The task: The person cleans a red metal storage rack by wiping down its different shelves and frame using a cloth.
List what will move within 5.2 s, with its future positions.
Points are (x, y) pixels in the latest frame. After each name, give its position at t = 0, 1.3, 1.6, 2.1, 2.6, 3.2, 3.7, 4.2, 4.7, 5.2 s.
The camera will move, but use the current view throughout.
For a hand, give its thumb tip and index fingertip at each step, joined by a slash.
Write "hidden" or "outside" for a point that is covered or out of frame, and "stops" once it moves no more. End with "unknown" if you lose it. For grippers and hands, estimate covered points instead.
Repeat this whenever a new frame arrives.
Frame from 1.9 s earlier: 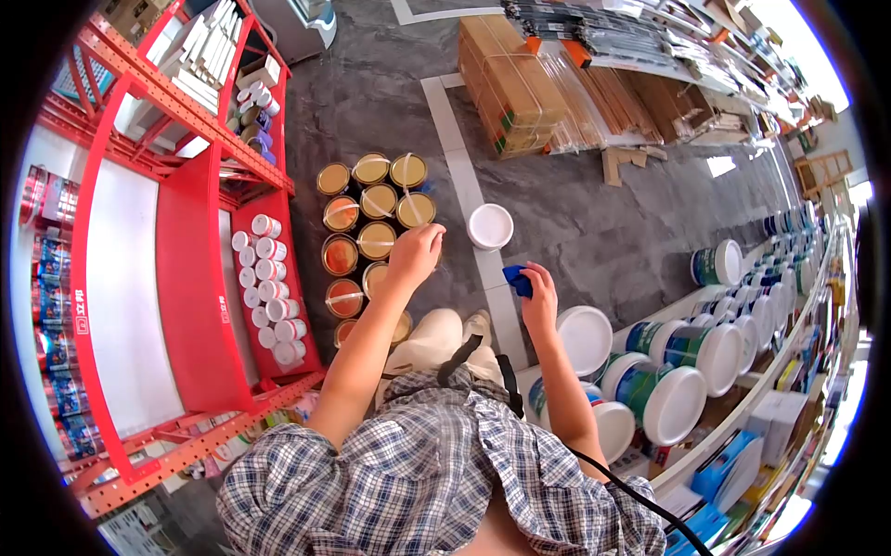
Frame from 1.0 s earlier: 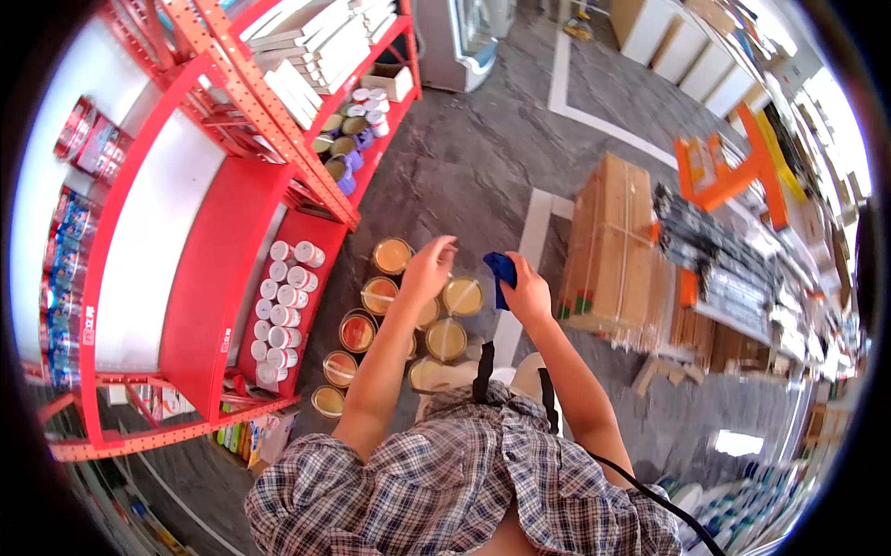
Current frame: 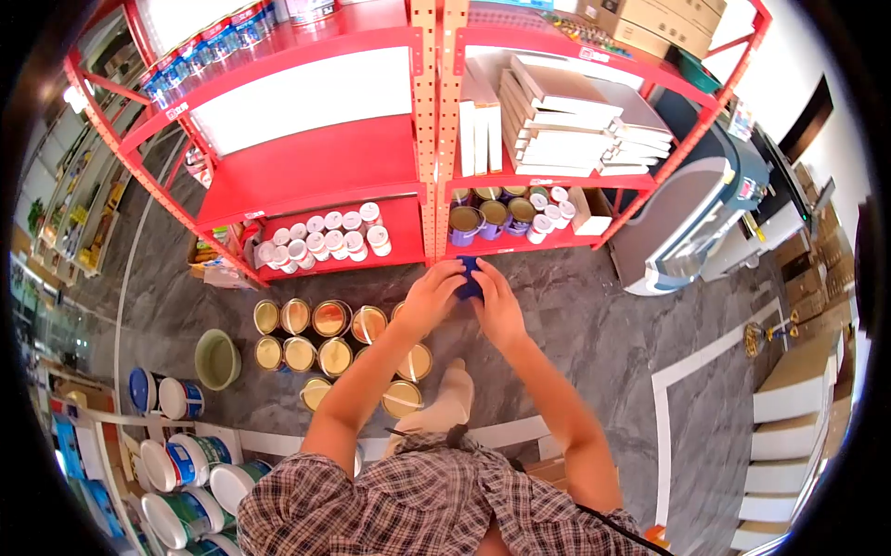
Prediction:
blue cleaning cloth: (469, 279) (414, 94) (415, 130) (412, 130) (399, 138) (410, 134) (419, 131) (420, 122) (427, 149) (424, 139)
left hand: (450, 295)/(462, 279) (412, 152)/(416, 142) (407, 161)/(410, 150) (397, 191)/(397, 183) (396, 208)/(395, 200) (406, 180)/(408, 172) (378, 218)/(378, 207) (383, 225)/(384, 215) (383, 226)/(383, 216) (379, 232)/(380, 223)
right hand: (473, 297)/(476, 272) (425, 99)/(415, 86) (428, 136)/(414, 128) (422, 138)/(413, 127) (413, 147)/(403, 141) (413, 97)/(412, 89) (417, 147)/(415, 136) (419, 136)/(412, 124) (424, 163)/(419, 153) (421, 155)/(414, 146)

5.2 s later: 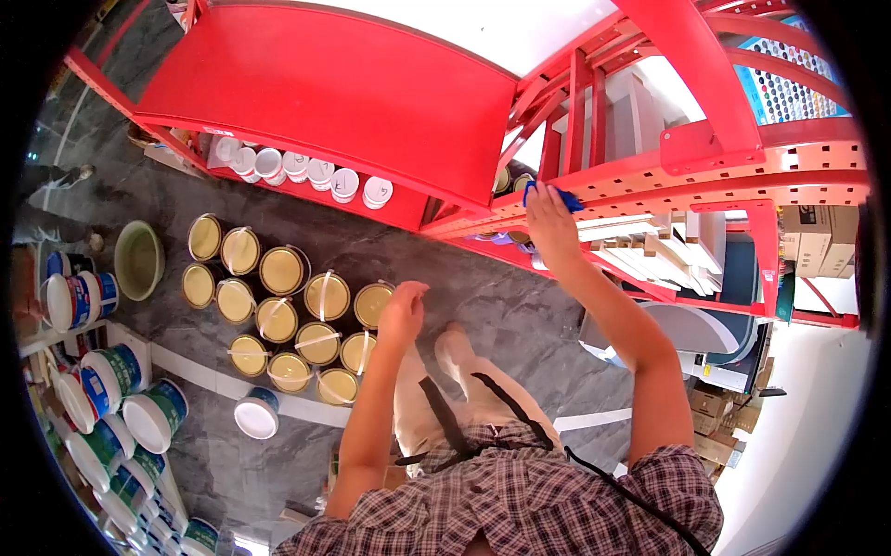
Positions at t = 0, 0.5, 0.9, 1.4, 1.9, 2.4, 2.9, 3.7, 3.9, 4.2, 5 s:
blue cleaning cloth: (554, 197) (550, 198) (548, 198) (489, 234) (527, 163) (575, 85) (580, 60) (584, 90) (580, 140) (587, 128) (582, 144)
left hand: (417, 300)/(423, 289) (412, 299)/(415, 292) (404, 305)/(408, 294) (440, 285)/(446, 261) (527, 181)/(513, 166) (582, 104)/(590, 85) (595, 79)/(590, 67) (589, 106)/(588, 105) (578, 161)/(590, 155) (584, 130)/(591, 125) (575, 148)/(568, 125)
right hand: (535, 217)/(532, 193) (529, 217)/(529, 196) (522, 212)/(524, 189) (505, 247)/(495, 231) (570, 250)/(578, 232) (568, 279)/(567, 263) (551, 283)/(548, 268) (548, 303)/(546, 291) (547, 308)/(542, 296) (548, 310)/(543, 299) (545, 329)/(536, 316)

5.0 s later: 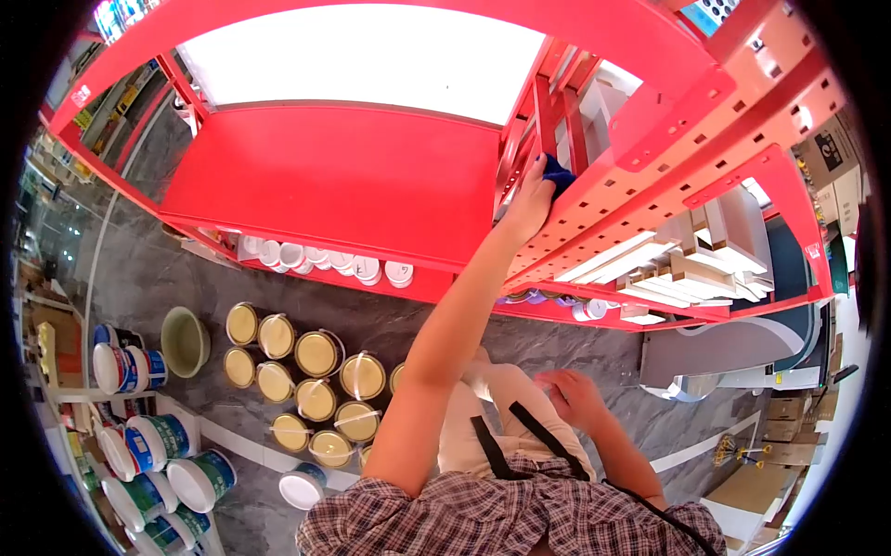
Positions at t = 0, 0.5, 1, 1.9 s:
blue cleaning cloth: (555, 175) (459, 310) (499, 446) outside
left hand: (546, 183)/(538, 160) (458, 327)/(464, 311) (485, 447)/(479, 430) outside/(377, 555)
right hand: (552, 391)/(539, 379) (524, 422)/(518, 399) (513, 459)/(507, 444) outside

